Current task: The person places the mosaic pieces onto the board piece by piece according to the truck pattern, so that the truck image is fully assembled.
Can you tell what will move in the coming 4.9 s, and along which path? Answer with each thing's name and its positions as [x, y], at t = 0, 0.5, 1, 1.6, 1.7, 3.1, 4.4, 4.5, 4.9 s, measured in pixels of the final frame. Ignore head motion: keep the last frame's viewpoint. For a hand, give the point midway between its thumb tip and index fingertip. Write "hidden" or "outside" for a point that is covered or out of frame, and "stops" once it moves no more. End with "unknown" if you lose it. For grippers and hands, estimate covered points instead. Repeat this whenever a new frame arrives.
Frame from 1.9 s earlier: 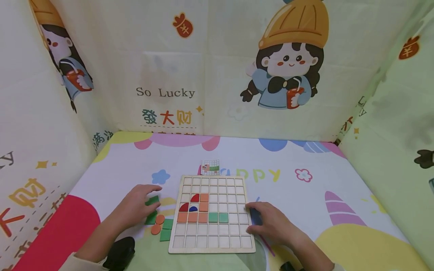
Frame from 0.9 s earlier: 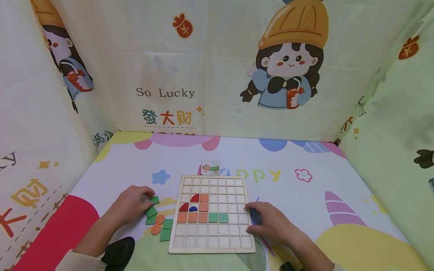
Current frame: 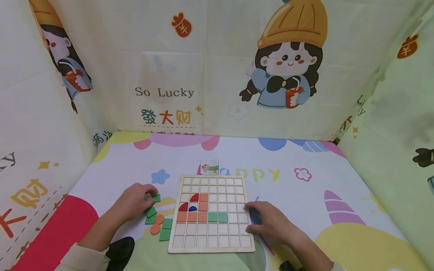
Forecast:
green square mosaic tile: [156, 198] [157, 196] [156, 194] [157, 195] [157, 194] [184, 198] [210, 209] [212, 211] [219, 213]
left hand: [154, 202] [154, 198] [153, 198] [153, 198] [153, 198] [181, 201] [207, 212] [208, 212] [215, 216]

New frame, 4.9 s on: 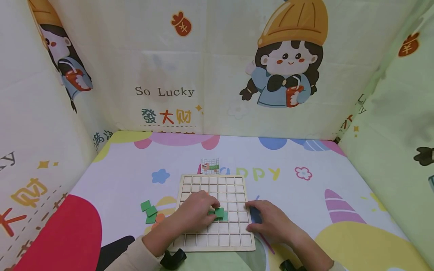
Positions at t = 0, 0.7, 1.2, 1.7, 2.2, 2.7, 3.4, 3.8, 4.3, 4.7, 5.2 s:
green square mosaic tile: [219, 212] [229, 214] [233, 215] stops
left hand: [216, 215] [227, 217] [231, 218] stops

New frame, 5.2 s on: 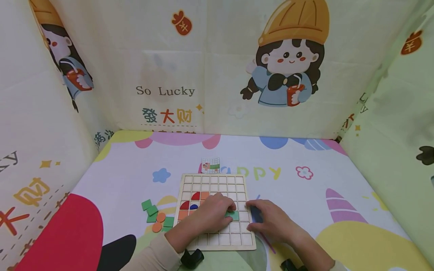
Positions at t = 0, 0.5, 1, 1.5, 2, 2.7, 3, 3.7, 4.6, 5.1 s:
green square mosaic tile: [146, 205] [146, 205] [146, 205] [146, 205] [146, 205] [146, 205] [146, 205] [147, 203] [166, 198] [191, 199]
left hand: [233, 218] [226, 212] [205, 204] [186, 205] [168, 206] [152, 208] [146, 209] [144, 208] [164, 203] [189, 202]

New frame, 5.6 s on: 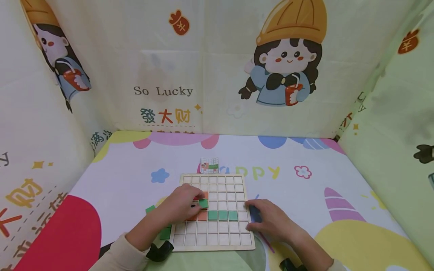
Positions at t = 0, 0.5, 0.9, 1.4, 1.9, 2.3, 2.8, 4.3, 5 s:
green square mosaic tile: [203, 203] [213, 208] [221, 212] [230, 213] [234, 214] [236, 214] [239, 215] [243, 216] [243, 215]
left hand: [202, 206] [212, 210] [221, 214] [230, 217] [234, 217] [235, 216] [239, 216] [242, 215] [225, 211]

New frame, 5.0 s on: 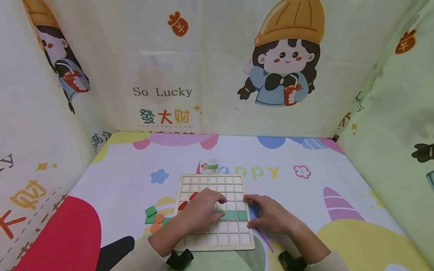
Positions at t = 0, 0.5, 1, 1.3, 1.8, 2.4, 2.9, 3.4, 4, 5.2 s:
green square mosaic tile: [151, 211] [151, 211] [151, 211] [151, 211] [151, 211] [151, 211] [150, 210] [150, 210] [151, 208] [175, 198]
left hand: [225, 211] [209, 210] [195, 208] [187, 207] [169, 207] [149, 210] [149, 214] [148, 213] [149, 212] [173, 202]

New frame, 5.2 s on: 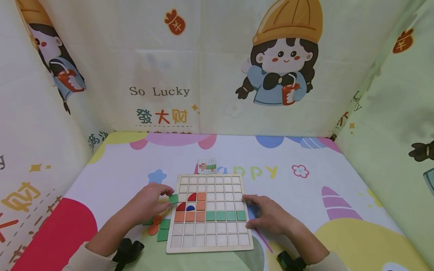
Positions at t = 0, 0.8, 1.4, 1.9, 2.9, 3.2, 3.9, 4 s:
green square mosaic tile: [174, 199] [204, 198] [224, 202] [234, 206] [238, 206] stops
left hand: [171, 203] [203, 201] [223, 203] [233, 207] [238, 206] stops

